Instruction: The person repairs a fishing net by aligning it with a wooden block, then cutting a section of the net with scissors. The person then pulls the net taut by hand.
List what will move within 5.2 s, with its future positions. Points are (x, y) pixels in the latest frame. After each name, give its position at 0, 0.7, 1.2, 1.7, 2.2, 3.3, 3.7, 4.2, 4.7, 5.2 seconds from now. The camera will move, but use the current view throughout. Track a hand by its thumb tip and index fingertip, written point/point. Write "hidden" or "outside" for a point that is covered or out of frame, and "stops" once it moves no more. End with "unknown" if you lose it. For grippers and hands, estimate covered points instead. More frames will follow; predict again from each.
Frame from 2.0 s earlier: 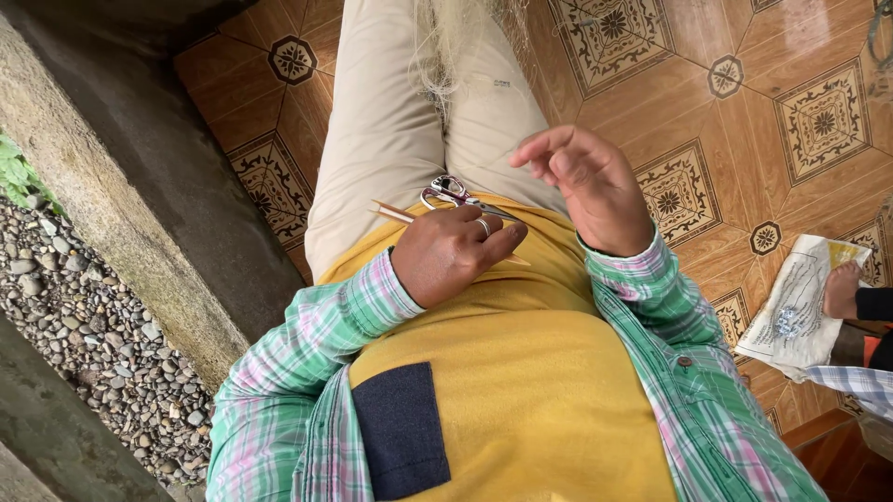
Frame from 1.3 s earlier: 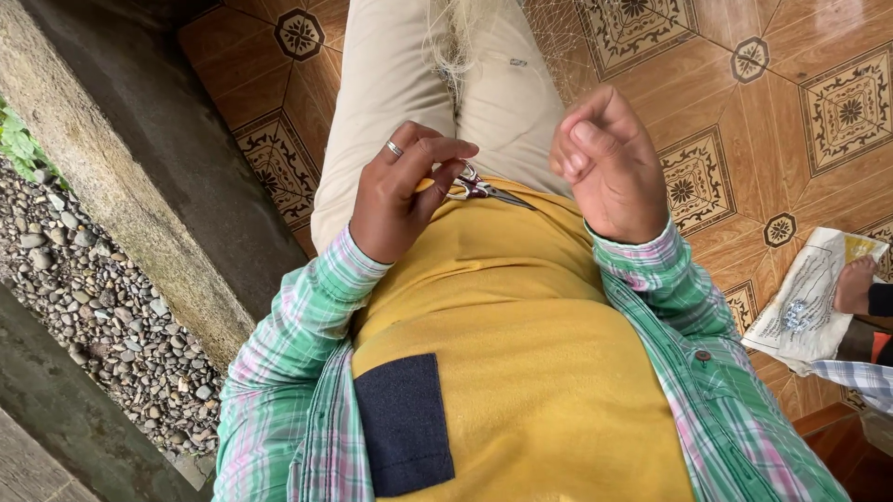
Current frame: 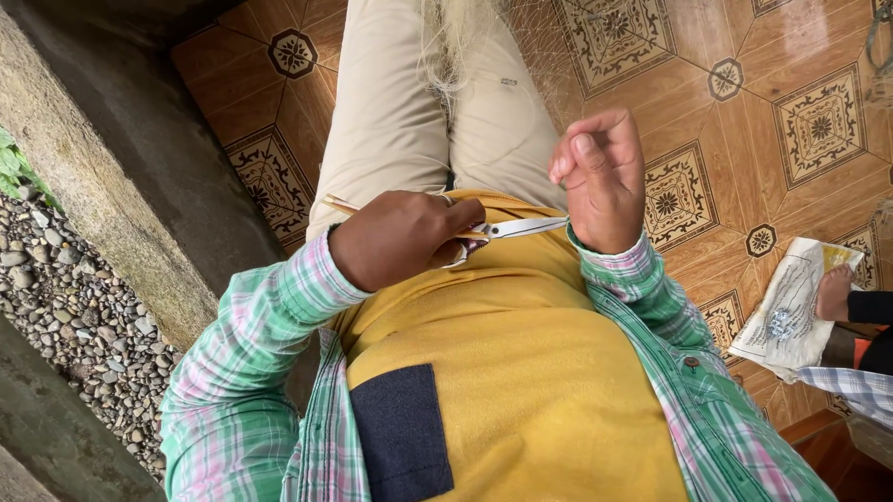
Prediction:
metal scissors with maroon handles: (494, 230) (473, 228) (476, 234) (475, 228) (487, 231) (486, 230) (491, 233) (508, 227) (505, 227) (502, 224)
wooden netting needle: (407, 220) (377, 234) (375, 239) (374, 234) (376, 230) (374, 231) (383, 232) (405, 212) (394, 224) (391, 224)
pale nylon fishing net: (477, 39) (474, 54) (474, 58) (473, 63) (472, 65) (474, 64) (477, 63) (505, 52) (495, 50) (493, 55)
left hand: (458, 250)/(471, 217) (466, 263)/(449, 225) (466, 268)/(449, 235) (467, 262)/(440, 232) (471, 263)/(454, 231) (449, 268)/(451, 239) (466, 266)/(464, 233) (479, 259)/(483, 222) (467, 259)/(482, 221) (459, 257)/(488, 212)
right hand: (580, 139)/(578, 125) (541, 180)/(513, 152) (541, 192)/(529, 156) (524, 206)/(489, 159) (524, 219)/(489, 189) (527, 223)/(490, 199) (528, 223)/(490, 198) (537, 226)/(489, 201) (540, 226)/(491, 201) (531, 224)/(489, 201)

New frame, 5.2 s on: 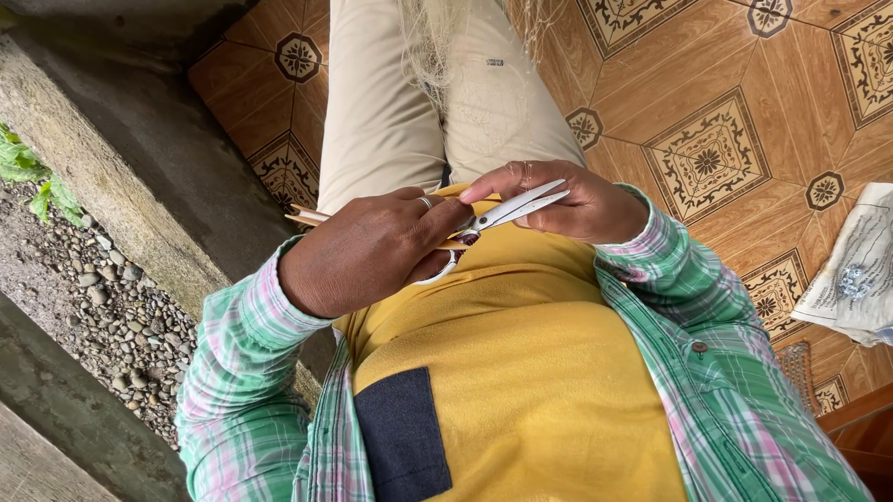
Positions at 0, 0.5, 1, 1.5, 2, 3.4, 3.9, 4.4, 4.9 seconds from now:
metal scissors with maroon handles: (481, 222) (481, 257) (463, 228) (464, 205) stops
wooden netting needle: (377, 230) (386, 238) (401, 192) (403, 183) (430, 122) (413, 205) (398, 220) (389, 203) (397, 202)
pale nylon fishing net: (455, 42) (454, 35) outside outside outside (450, 13) (435, 25) (419, 56) (424, 55)
left hand: (450, 256)/(475, 207) (453, 273)/(456, 246) (443, 225)/(456, 207) (463, 195)/(469, 168) (500, 123)/(478, 100) (429, 174)/(470, 159) (428, 197)/(448, 194) (413, 164)/(432, 154) (414, 156)/(430, 151)
right hand: (517, 216)/(473, 195) (515, 183)/(482, 137) (557, 152)/(532, 118) (550, 194)/(528, 173) (535, 215)/(514, 198) (546, 210)/(503, 146) (491, 95)/(459, 82) (530, 130)/(534, 125) (578, 123)/(563, 123)

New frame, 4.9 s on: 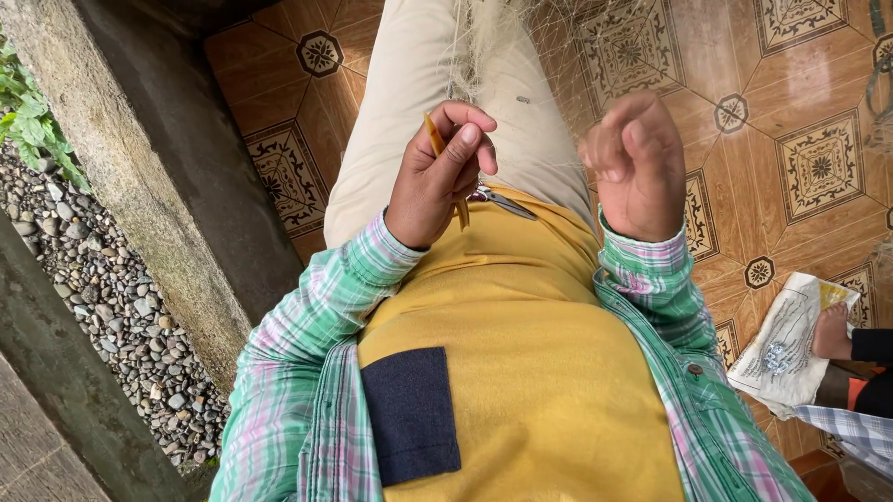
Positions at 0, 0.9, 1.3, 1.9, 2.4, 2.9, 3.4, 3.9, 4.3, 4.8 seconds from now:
wooden netting needle: (446, 169) (444, 146) (450, 137) (436, 95) (450, 79) (457, 104) (442, 124) (457, 73) (464, 76) (456, 104)
pale nylon fishing net: (509, 39) (498, 45) (510, 39) (514, 40) (507, 35) (505, 20) (513, 2) outside outside outside
left hand: (475, 128)/(489, 128) (475, 105)/(486, 112) (475, 87)/(484, 94) (473, 66)/(483, 71) (488, 60)/(503, 60) (503, 98)/(519, 78) (501, 114)/(508, 115) (504, 51)/(529, 41) (506, 52)/(534, 43) (496, 78)/(526, 73)
right hand: (630, 124)/(611, 126) (697, 108)/(694, 108) (696, 110)/(719, 91) (627, 107)/(626, 108) (566, 76)/(594, 53) (546, 129)/(592, 73) (593, 105)/(604, 91) (644, 35)/(661, 33) (650, 23)/(672, 15) (633, 44)/(656, 20)

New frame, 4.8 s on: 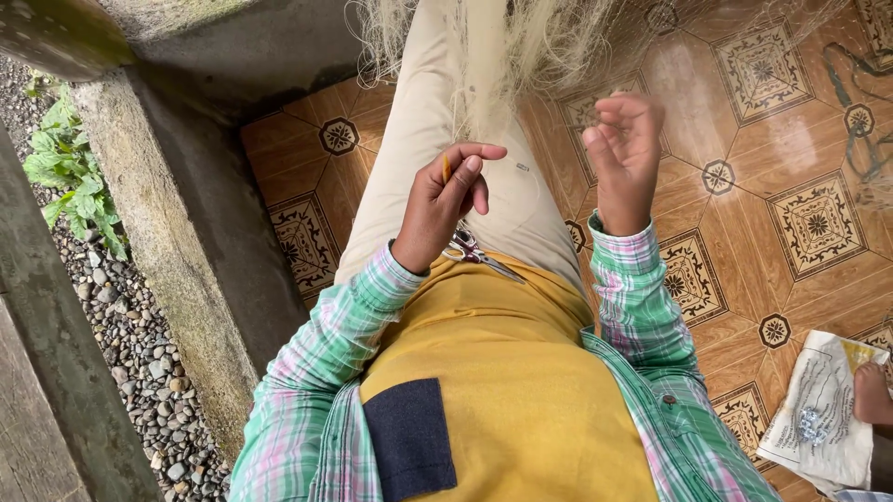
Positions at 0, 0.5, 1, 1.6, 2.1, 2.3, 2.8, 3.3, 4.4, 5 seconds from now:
wooden netting needle: (446, 177) (425, 211) (418, 191) (432, 172) (412, 196) (412, 198) (420, 211) (430, 220) stops
pale nylon fishing net: (516, 56) (504, 60) (488, 63) (484, 89) (486, 100) (486, 105) (489, 111) (491, 114) (483, 115) (484, 119)
left hand: (477, 157)/(503, 152) (453, 190)/(479, 179) (461, 176)/(463, 149) (462, 171)/(474, 142) (442, 193)/(461, 174) (443, 194)/(464, 176) (457, 204)/(479, 185) (469, 214)/(491, 196) (494, 234)/(492, 219) (481, 220)/(481, 222)
right hand: (588, 129)/(604, 110) (497, 165)/(465, 152) (523, 153)/(524, 157) (546, 150)/(559, 134) (533, 183)/(505, 188) (520, 190)/(505, 182) (529, 187)/(500, 197) (507, 218)/(488, 202) (497, 228)/(494, 225) (503, 226)/(499, 225)

